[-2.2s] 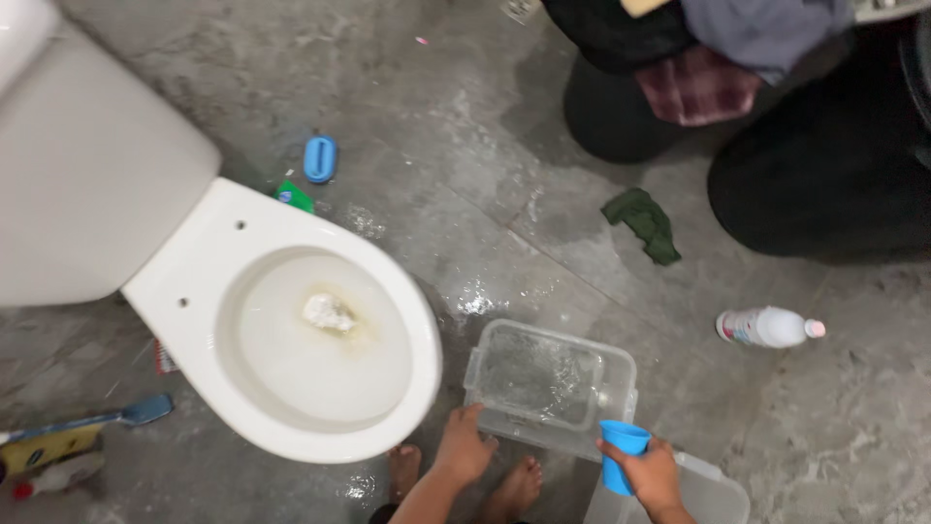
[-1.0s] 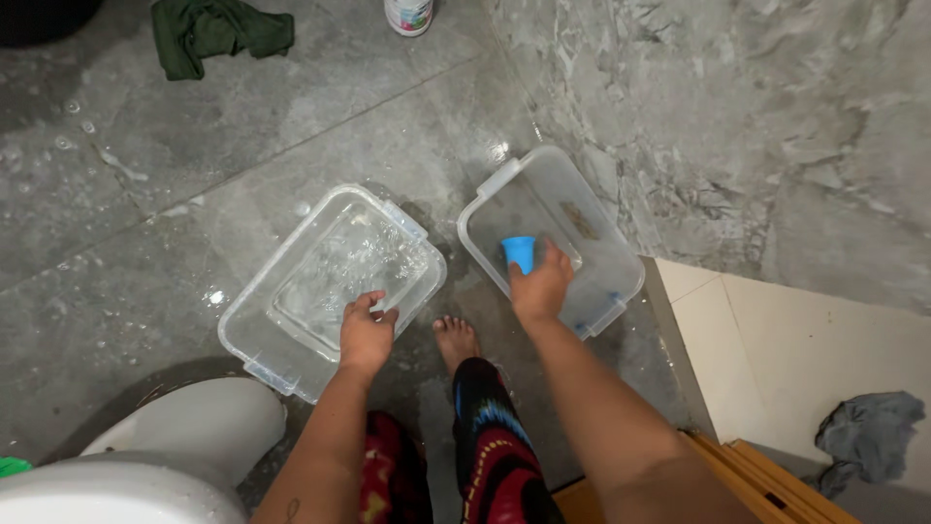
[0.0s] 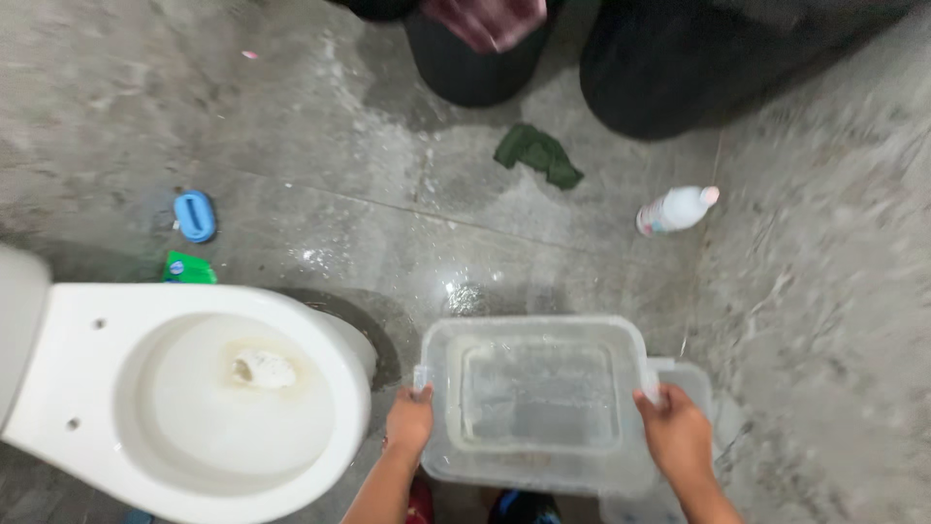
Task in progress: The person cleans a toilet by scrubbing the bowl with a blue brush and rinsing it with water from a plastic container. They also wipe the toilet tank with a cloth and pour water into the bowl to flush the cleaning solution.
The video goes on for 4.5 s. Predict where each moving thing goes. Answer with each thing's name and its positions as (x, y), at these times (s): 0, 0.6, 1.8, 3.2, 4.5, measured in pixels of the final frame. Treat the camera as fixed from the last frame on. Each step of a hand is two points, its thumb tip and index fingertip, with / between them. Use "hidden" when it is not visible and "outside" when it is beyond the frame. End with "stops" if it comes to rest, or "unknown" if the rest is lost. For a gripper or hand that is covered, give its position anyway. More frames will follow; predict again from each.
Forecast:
large clear plastic tub: (535, 402) (487, 500) (230, 384) (449, 445) outside
left hand: (428, 390)/(414, 394) (341, 454)/(345, 424) (114, 407)/(146, 411) (365, 466)/(352, 441) outside
right hand: (637, 397)/(655, 395) outside/(674, 451) (259, 228)/(266, 210) (380, 410)/(386, 321) outside

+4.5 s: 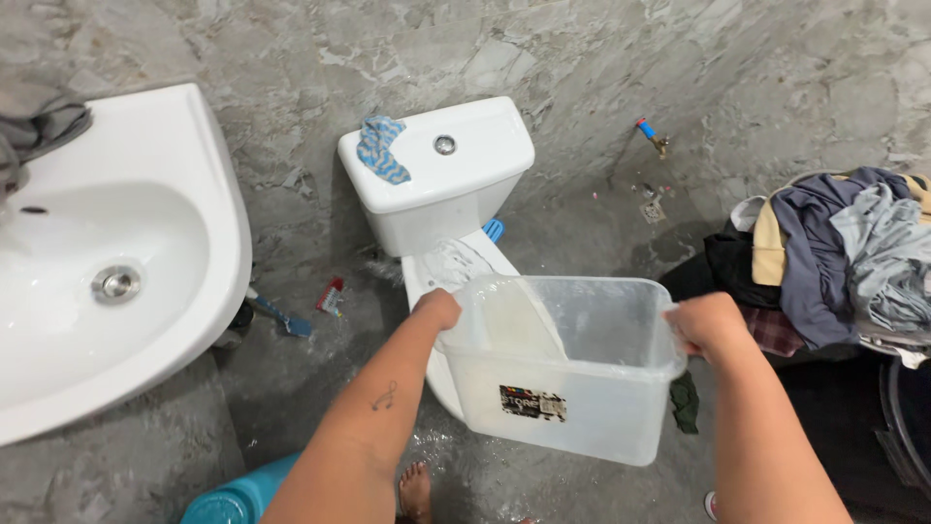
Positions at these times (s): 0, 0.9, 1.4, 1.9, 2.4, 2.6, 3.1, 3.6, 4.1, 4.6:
large clear plastic tub: (560, 364) (408, 378) (298, 311) (334, 307) (451, 344) (522, 372) (649, 458) (618, 424) (632, 397) (569, 344)
left hand: (455, 308)/(444, 310) (456, 386)/(456, 380) (427, 393)/(450, 381) (473, 370)/(469, 385) (466, 334)/(447, 339) (498, 347)/(470, 353) (561, 415)/(558, 422) (549, 430)/(555, 436) (580, 422)/(585, 422) (479, 379)/(472, 360)
right hand: (663, 313)/(677, 331) (540, 395)/(529, 400) (461, 385)/(456, 382) (515, 317)/(498, 322) (594, 338)/(595, 344) (672, 382)/(665, 386) (785, 429)/(783, 431) (660, 307)/(654, 313) (612, 258)/(617, 266) (666, 287)/(661, 277)

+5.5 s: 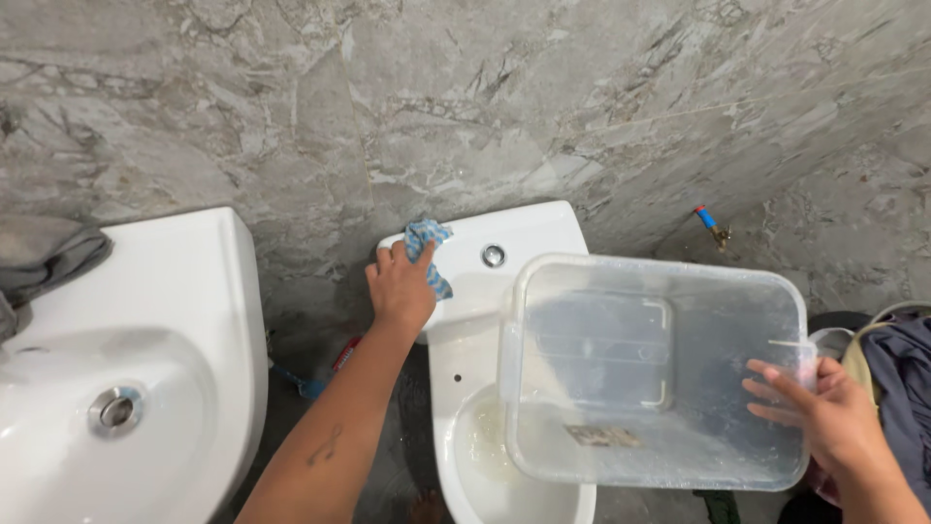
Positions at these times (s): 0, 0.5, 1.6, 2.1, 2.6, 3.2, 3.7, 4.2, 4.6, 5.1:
large clear plastic tub: (655, 371) (536, 268) (436, 204) (436, 204) hidden hidden hidden hidden hidden hidden
blue and white striped cloth: (428, 250) (375, 297) (416, 379) outside outside outside outside outside outside (760, 494)
left hand: (419, 283)/(429, 243) (381, 323)/(370, 301) (430, 412)/(426, 385) outside outside outside outside outside outside (755, 512)/(753, 481)
right hand: (770, 372)/(776, 367) (656, 251)/(666, 239) (666, 327)/(676, 332) outside outside outside outside outside outside (806, 520)/outside

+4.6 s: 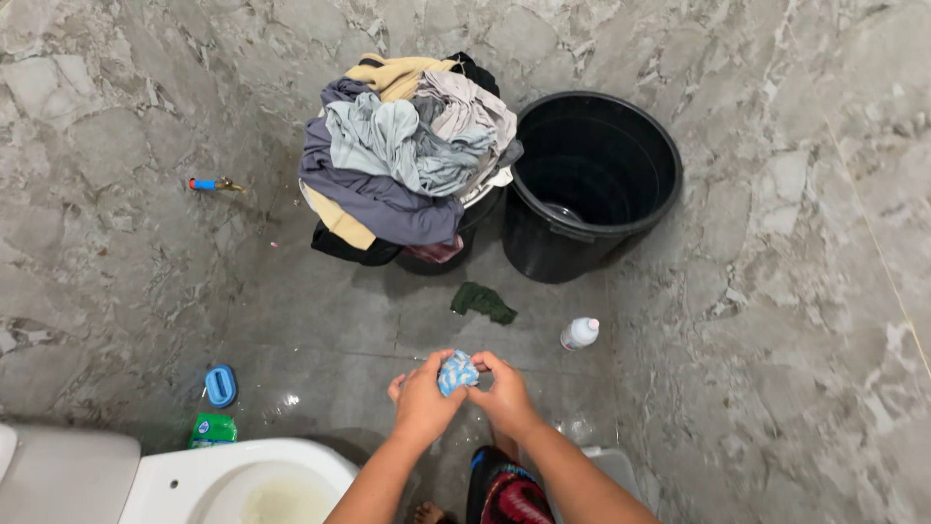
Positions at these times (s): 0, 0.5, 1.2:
blue and white striped cloth: (457, 373) (481, 274) hidden
left hand: (465, 390)/(450, 353) (424, 342)/(410, 321) (429, 359)/(416, 341)
right hand: (464, 387)/(471, 363) (485, 283)/(496, 271) (462, 233)/(471, 216)

